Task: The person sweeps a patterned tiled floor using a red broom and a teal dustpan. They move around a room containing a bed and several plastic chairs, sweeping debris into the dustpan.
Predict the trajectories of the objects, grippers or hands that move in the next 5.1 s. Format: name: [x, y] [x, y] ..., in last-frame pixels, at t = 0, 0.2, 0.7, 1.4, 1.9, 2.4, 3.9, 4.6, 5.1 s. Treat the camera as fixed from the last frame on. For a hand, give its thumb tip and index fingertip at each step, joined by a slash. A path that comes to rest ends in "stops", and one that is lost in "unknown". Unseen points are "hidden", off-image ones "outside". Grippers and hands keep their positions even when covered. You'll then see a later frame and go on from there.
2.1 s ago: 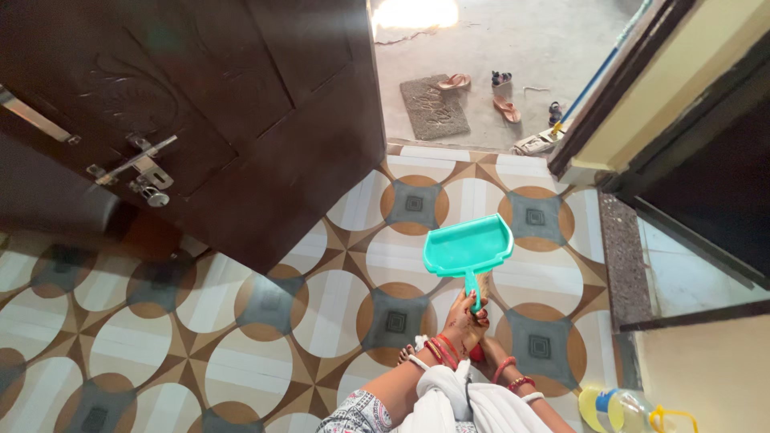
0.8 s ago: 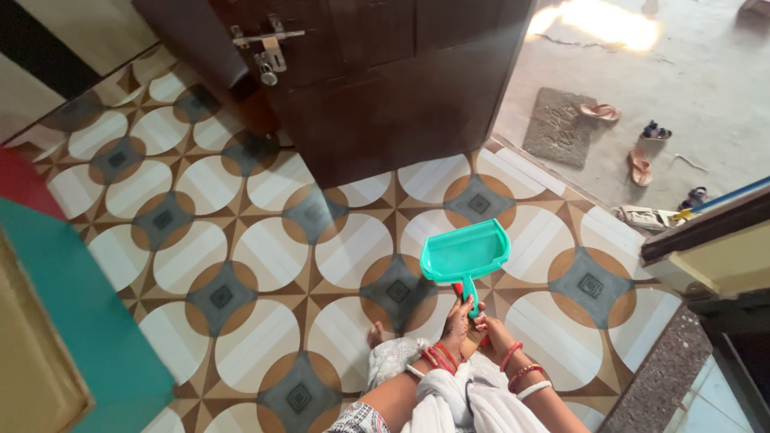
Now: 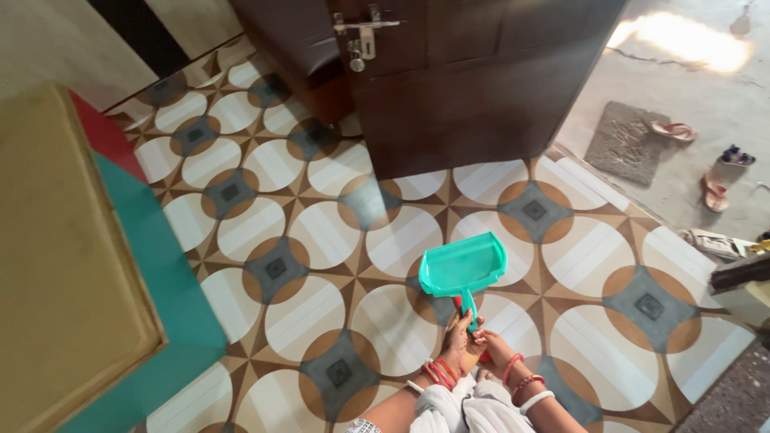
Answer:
teal plastic dustpan: [463, 267] [441, 269] [386, 261] [338, 256] [318, 274] [302, 262] [215, 275] [178, 247] [166, 224]
red-handled broom: [460, 303] [437, 307] [392, 301] [387, 272] [358, 283] [345, 263] [261, 285] [233, 261] [215, 248]
left hand: [469, 310]/[472, 310] [450, 311]/[457, 315] [401, 306]/[402, 304] [364, 286]/[368, 288] [354, 296]/[353, 294] [335, 287]/[335, 286] [248, 293]/[249, 291] [206, 266]/[207, 264] [191, 249]/[192, 249]
right hand: [474, 331]/[471, 330] [456, 323]/[450, 324] [407, 331]/[405, 329] [387, 298]/[389, 301] [361, 289]/[360, 293] [346, 289]/[349, 290] [265, 297]/[264, 298] [233, 281]/[230, 283] [213, 262]/[213, 261]

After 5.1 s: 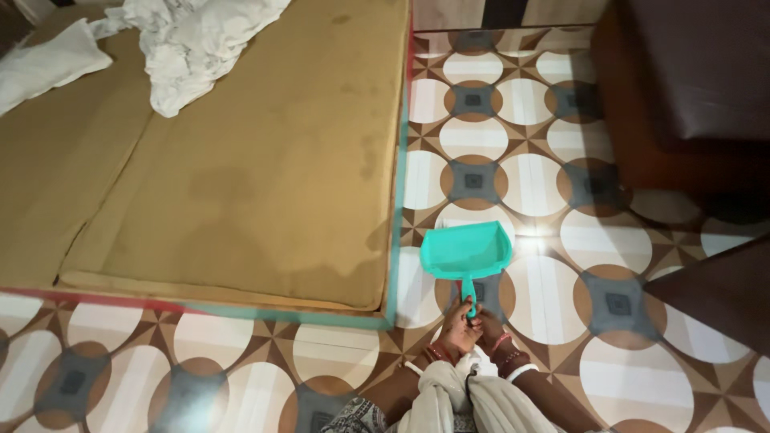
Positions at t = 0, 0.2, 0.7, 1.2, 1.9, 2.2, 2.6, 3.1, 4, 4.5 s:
teal plastic dustpan: [466, 251] [453, 240] [427, 219] [432, 206] [454, 173] [469, 170] [467, 159] [465, 126] [457, 94] [461, 82]
red-handled broom: [476, 295] [466, 278] [416, 257] [420, 243] [445, 214] [437, 216] [483, 195] [460, 172] [468, 135] hidden
left hand: [472, 298]/[471, 295] [457, 284]/[457, 279] [425, 258]/[425, 259] [430, 246]/[428, 245] [454, 211]/[454, 210] [471, 207]/[470, 208] [474, 198]/[473, 195] [476, 168]/[476, 167] [460, 128]/[462, 129] [466, 115]/[465, 114]
right hand: [467, 308]/[464, 304] [459, 295]/[457, 292] [416, 284]/[411, 283] [426, 267]/[420, 266] [450, 234]/[446, 229] [466, 237]/[462, 226] [478, 204]/[476, 207] [470, 184]/[466, 186] [455, 146]/[453, 147] [469, 140]/[465, 145]

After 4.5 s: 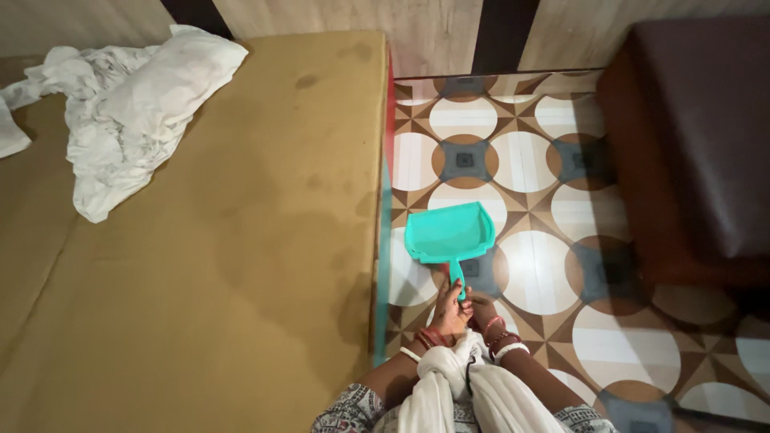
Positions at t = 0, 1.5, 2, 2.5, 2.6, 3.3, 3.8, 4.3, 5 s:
teal plastic dustpan: [449, 235] [427, 157] [417, 145] [414, 126] [413, 117] [406, 86] [406, 68] [406, 56] [406, 37]
red-handled broom: hidden [453, 201] [405, 191] [435, 163] [431, 154] [425, 121] [425, 105] [408, 101] [401, 80]
left hand: [459, 282]/[457, 276] [430, 197]/[431, 196] [419, 182]/[418, 184] [416, 164]/[417, 161] [416, 154]/[417, 153] [413, 118]/[413, 116] [415, 97]/[415, 97] [413, 80]/[413, 82] [405, 65]/[406, 64]
right hand: [464, 292]/[459, 298] [444, 224]/[437, 224] [425, 215]/[422, 216] [427, 179]/[420, 180] [423, 166]/[418, 166] [429, 134]/[425, 135] [419, 115]/[416, 119] [423, 117]/[425, 117] [411, 90]/[408, 91]

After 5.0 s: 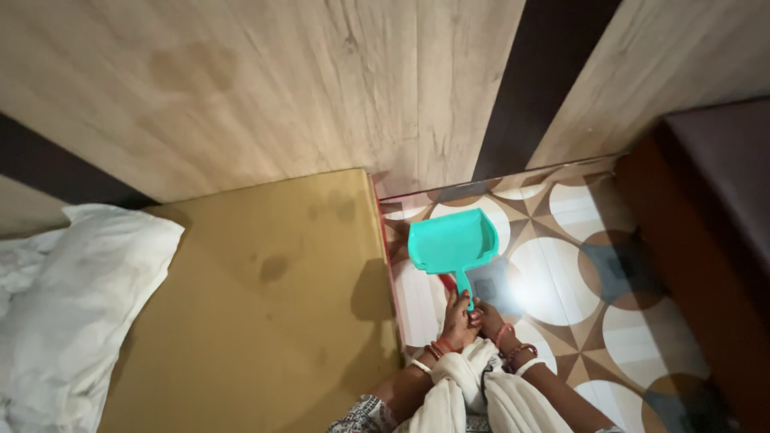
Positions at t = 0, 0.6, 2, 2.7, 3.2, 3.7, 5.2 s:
teal plastic dustpan: [454, 243] [455, 225] [538, 160] [577, 196] [582, 258] [617, 329] outside
red-handled broom: [448, 283] [501, 257] [529, 243] [564, 244] [541, 312] [585, 380] outside
left hand: [467, 292]/[466, 287] [468, 269]/[467, 266] [530, 210]/[528, 206] [552, 240]/[553, 238] [543, 289]/[543, 289] [558, 348]/[557, 348] outside
right hand: [468, 299]/[463, 299] [494, 276]/[488, 271] [540, 244]/[534, 242] [553, 262]/[552, 257] [539, 331]/[538, 324] [549, 375]/[547, 365] outside

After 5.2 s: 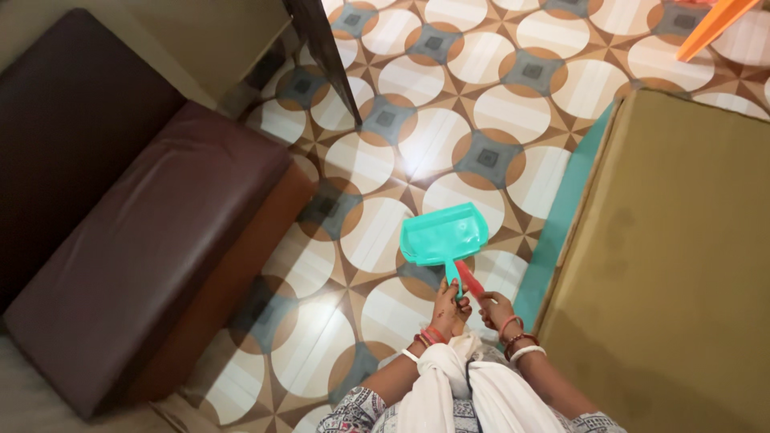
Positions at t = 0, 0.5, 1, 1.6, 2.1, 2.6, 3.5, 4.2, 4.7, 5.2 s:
teal plastic dustpan: [444, 236] [464, 191] [477, 174] [491, 143] [484, 134] [489, 118] [520, 64] [532, 41] [541, 1] outside
red-handled broom: [468, 277] [520, 224] [496, 215] [522, 205] [488, 179] [504, 163] [530, 108] [552, 75] [539, 40] [557, 7]
left hand: [456, 281]/[455, 278] [475, 235]/[474, 234] [485, 218]/[485, 216] [488, 188]/[486, 187] [473, 180]/[472, 176] [482, 158]/[483, 156] [514, 99]/[513, 100] [524, 76]/[523, 74] [532, 32]/[532, 34] [533, 7]/[534, 7]
right hand: [480, 295]/[475, 291] [502, 240]/[502, 244] [489, 228]/[487, 227] [492, 217]/[494, 220] [479, 197]/[480, 192] [483, 179]/[482, 179] [507, 115]/[507, 117] [530, 91]/[527, 92] [538, 38]/[533, 44] [539, 16]/[533, 18]

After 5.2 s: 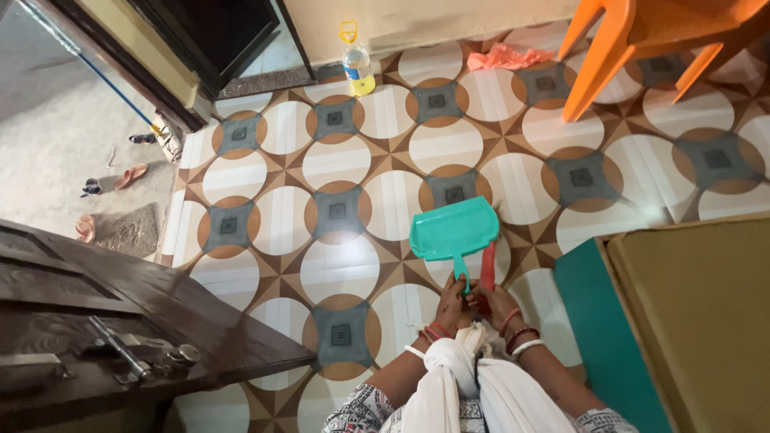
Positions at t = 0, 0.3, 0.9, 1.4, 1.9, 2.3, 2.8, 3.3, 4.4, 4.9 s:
teal plastic dustpan: [454, 231] [450, 217] [447, 170] [466, 160] [453, 128] [444, 108] [431, 83] [428, 58] [481, 10] outside
red-handled broom: [488, 262] [471, 271] [488, 195] [482, 207] [488, 163] [455, 146] [450, 114] [438, 94] [486, 42] [489, 28]
left hand: [463, 278]/[464, 275] [459, 255]/[461, 255] [457, 208]/[457, 210] [475, 197]/[476, 198] [462, 164]/[460, 164] [447, 139]/[448, 141] [429, 116]/[429, 117] [428, 85]/[432, 92] [473, 39]/[476, 42] [482, 26]/[484, 29]
right hand: [475, 284]/[467, 281] [463, 269]/[461, 272] [475, 211]/[475, 213] [478, 204]/[476, 206] [476, 175]/[477, 176] [452, 153]/[448, 153] [440, 126]/[436, 130] [435, 99]/[432, 100] [481, 47]/[478, 50] [476, 37]/[474, 36]

